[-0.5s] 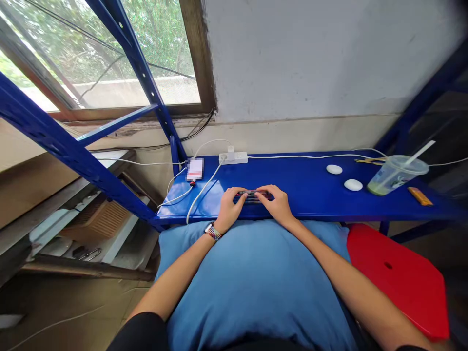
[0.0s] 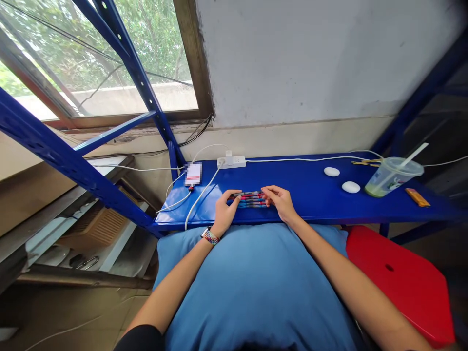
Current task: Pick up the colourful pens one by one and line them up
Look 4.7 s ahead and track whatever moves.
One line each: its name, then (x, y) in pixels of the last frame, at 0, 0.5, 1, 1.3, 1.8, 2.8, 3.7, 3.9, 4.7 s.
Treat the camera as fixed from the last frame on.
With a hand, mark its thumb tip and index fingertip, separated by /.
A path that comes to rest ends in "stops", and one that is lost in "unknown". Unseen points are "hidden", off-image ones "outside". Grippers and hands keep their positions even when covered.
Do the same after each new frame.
black pen: (250, 197) (252, 196) (251, 195) (251, 196) (249, 196) (249, 193) (249, 188) (249, 192) (250, 187)
left hand: (240, 195)/(243, 192) (245, 198)/(246, 194) (242, 197)/(244, 196) (242, 197)/(244, 198) (239, 192)/(238, 204) (236, 189)/(238, 199) (233, 189)/(233, 200) (233, 190)/(231, 199) (233, 187)/(233, 190)

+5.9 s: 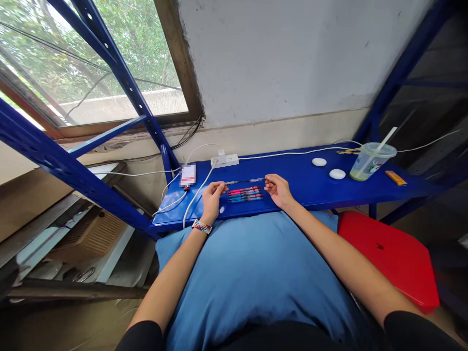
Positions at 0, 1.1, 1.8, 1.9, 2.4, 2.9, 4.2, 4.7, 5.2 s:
left hand: (224, 183)/(224, 184) (232, 188)/(232, 187) (235, 190)/(234, 186) (235, 190)/(234, 186) (227, 183)/(232, 196) (233, 188)/(234, 187) (233, 188)/(234, 186) (233, 187)/(231, 186) (230, 187)/(229, 185)
right hand: (266, 177)/(269, 177) (259, 183)/(260, 183) (258, 183)/(259, 183) (258, 183)/(259, 182) (259, 183)/(259, 182) (260, 182)/(258, 180) (263, 185)/(261, 177) (262, 184)/(258, 175) (260, 182)/(256, 175)

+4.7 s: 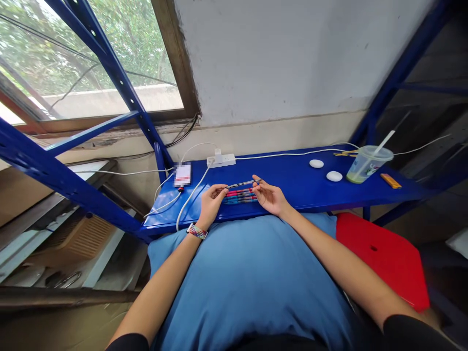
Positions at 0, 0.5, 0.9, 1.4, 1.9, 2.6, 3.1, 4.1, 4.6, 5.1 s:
left hand: (229, 190)/(228, 189) (226, 190)/(225, 187) (226, 188)/(227, 187) (224, 190)/(227, 189) (224, 190)/(227, 190) (226, 182)/(230, 178) (229, 188)/(233, 183) (232, 205)/(235, 200) (233, 212)/(236, 207) (231, 211)/(234, 207)
right hand: (259, 187)/(255, 178) (258, 185)/(253, 178) (255, 183)/(251, 183) (255, 189)/(248, 186) (254, 190)/(247, 189) (250, 186)/(243, 180) (248, 189)/(241, 184) (244, 209)/(242, 206) (249, 207)/(245, 206) (257, 203)/(256, 200)

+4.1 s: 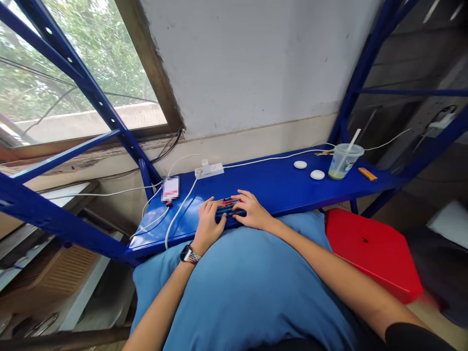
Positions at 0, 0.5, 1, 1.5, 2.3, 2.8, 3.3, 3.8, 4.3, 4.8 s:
light blue pen: (230, 214) (230, 214) (230, 213) (228, 208) (230, 207) (232, 205) (230, 202) stops
left hand: (223, 213)/(225, 207) (224, 220)/(226, 215) (222, 219)/(224, 215) (214, 211)/(217, 217) (215, 209)/(217, 217) (213, 207)/(214, 212) (211, 208)/(212, 204) stops
right hand: (235, 215)/(233, 214) (239, 213)/(235, 212) (246, 208)/(246, 206) (243, 207)/(240, 202) (245, 205)/(244, 201) (248, 202)/(246, 200) (253, 197)/(251, 196) stops

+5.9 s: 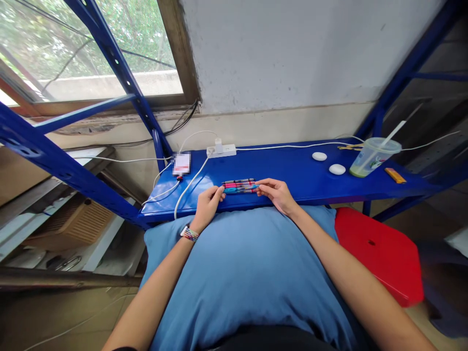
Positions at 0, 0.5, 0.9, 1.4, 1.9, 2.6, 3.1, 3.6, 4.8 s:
light blue pen: (241, 188) (241, 187) (242, 187) (243, 187) (242, 159) (240, 151) (245, 157) (238, 158) (242, 147)
left hand: (224, 187)/(224, 197) (227, 189)/(225, 180) (228, 189)/(226, 179) (230, 188)/(231, 191) (231, 163)/(229, 162) (230, 153)/(229, 152) (237, 160)/(236, 156) (227, 160)/(226, 156) (232, 153)/(229, 151)
right hand: (259, 186)/(257, 184) (259, 185)/(258, 183) (259, 185)/(257, 183) (260, 184)/(257, 182) (257, 154)/(259, 155) (255, 146)/(254, 147) (261, 153)/(259, 153) (255, 159)/(252, 152) (262, 142)/(255, 141)

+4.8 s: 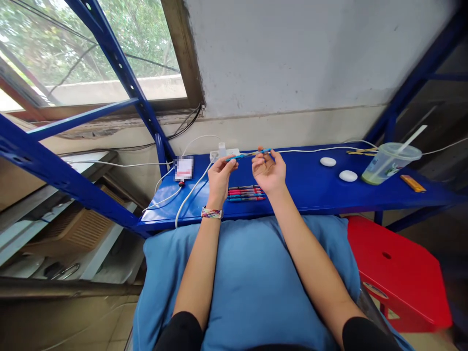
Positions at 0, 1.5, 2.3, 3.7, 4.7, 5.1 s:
light blue pen: (247, 154) (241, 165) (241, 185) stops
teal pen with red cap: (246, 199) (246, 199) (246, 199) (246, 170) (244, 165) (244, 164)
left hand: (236, 161)/(234, 157) (230, 166)/(229, 166) (231, 186)/(233, 185) (238, 171)/(237, 171) (231, 162)/(232, 166) (232, 164)/(230, 166)
right hand: (268, 149)/(261, 148) (252, 163)/(250, 164) (253, 183)/(250, 184) (247, 169)/(249, 171) (253, 164)/(255, 163) (254, 163)/(256, 162)

